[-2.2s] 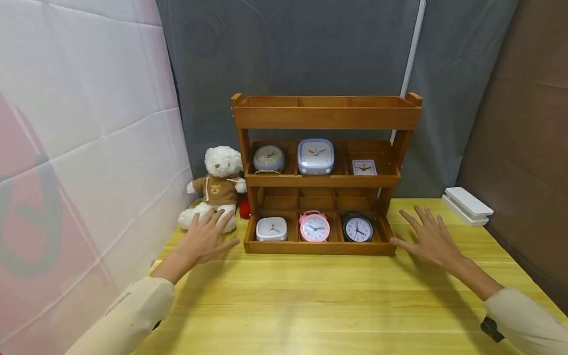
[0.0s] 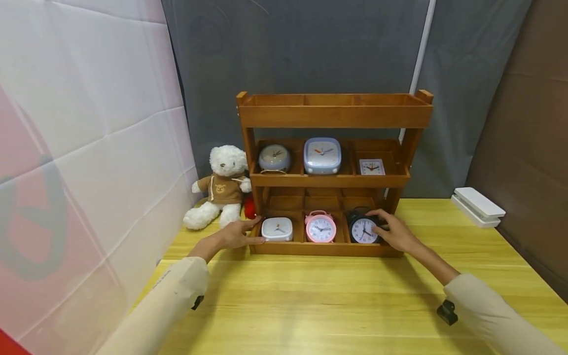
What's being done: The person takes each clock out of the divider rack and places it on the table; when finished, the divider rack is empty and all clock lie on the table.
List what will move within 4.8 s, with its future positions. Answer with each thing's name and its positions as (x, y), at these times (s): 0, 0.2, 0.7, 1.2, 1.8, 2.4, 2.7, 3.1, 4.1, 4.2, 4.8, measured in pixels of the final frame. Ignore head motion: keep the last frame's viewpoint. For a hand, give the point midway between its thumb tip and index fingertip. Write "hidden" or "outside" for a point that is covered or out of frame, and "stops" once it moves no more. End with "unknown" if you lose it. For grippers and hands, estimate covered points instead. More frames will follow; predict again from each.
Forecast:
black round twin-bell alarm clock: (364, 230) (367, 229) (382, 224) (416, 225) (425, 224) (408, 215) stops
right hand: (356, 221) (360, 220) (375, 213) (409, 215) (419, 215) (403, 206) (403, 206) (402, 209) (396, 212) (394, 213) (374, 221)

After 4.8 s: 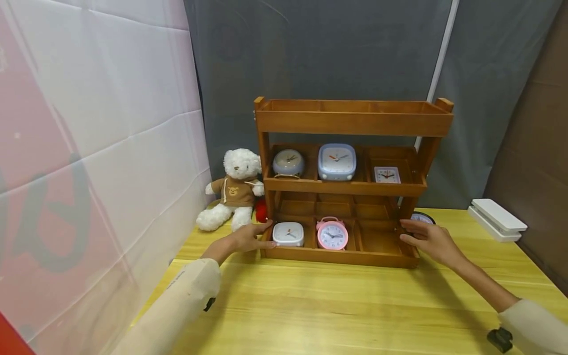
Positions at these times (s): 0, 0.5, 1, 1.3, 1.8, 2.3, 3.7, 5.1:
pink round twin-bell alarm clock: (332, 236) (332, 236) (332, 236) (332, 236) (332, 236) (330, 236) (376, 231) (452, 241)
right hand: (387, 229) (353, 229) (332, 231) (325, 233) (321, 229) (321, 227) (368, 218) (444, 228)

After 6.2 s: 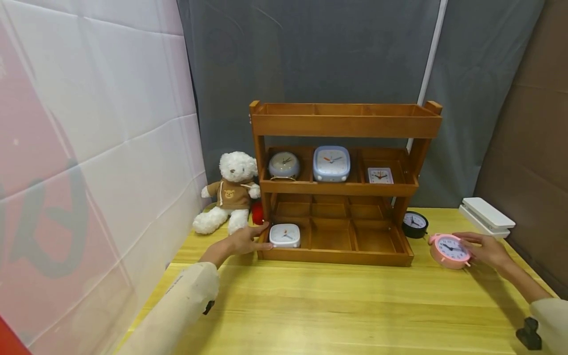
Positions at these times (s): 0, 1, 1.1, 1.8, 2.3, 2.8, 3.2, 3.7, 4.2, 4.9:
pink round twin-bell alarm clock: (451, 250) (448, 244) (448, 242) (443, 227) stops
right hand: (443, 238) (440, 242) (439, 239) (433, 224) (427, 223) (414, 225) (398, 230) (371, 231) (339, 227) (299, 227)

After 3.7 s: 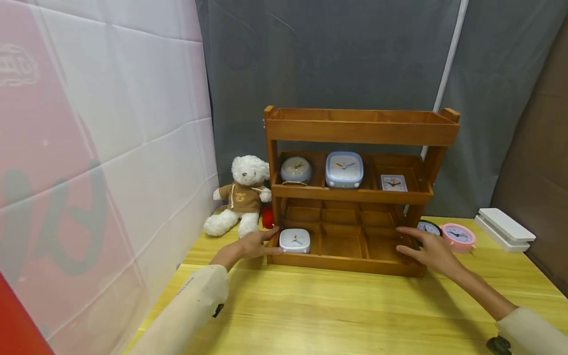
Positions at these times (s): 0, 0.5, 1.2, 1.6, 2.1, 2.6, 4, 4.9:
white rounded-square alarm clock: (295, 241) (295, 241) (295, 241) (295, 241) (294, 239) (294, 238) (298, 235) (333, 238)
right hand: (383, 238) (350, 234) (309, 231) (294, 234) (285, 238) (283, 237) (281, 236) (316, 240)

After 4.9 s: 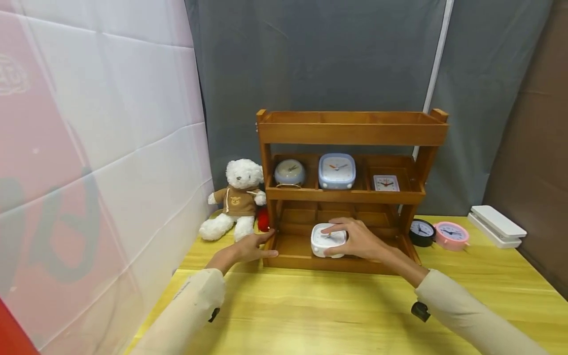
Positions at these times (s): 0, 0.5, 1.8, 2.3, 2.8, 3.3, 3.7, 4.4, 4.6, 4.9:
white rounded-square alarm clock: (328, 240) (356, 241) (433, 244) (438, 254) (434, 256) stops
right hand: (311, 242) (337, 242) (413, 241) (418, 252) (413, 254) (413, 250) (413, 249) (413, 230) (415, 220) (415, 208)

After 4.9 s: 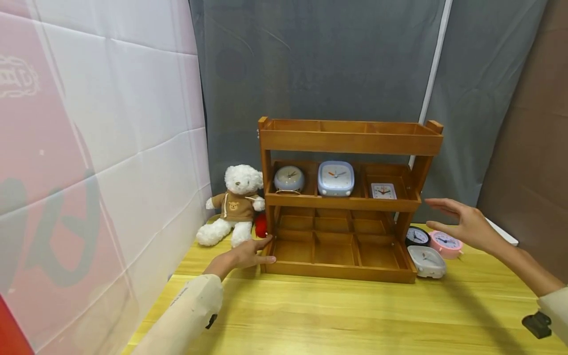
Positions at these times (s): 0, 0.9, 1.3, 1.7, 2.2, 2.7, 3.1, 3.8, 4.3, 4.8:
small lavender square clock: (383, 191) (383, 191) (383, 191) (383, 192) (385, 190) (388, 184) (394, 187) (421, 199) (439, 213) (446, 229)
right hand: (412, 215) (374, 187) (366, 186) (365, 188) (368, 185) (372, 178) (379, 179) (406, 193) (424, 207) (432, 221)

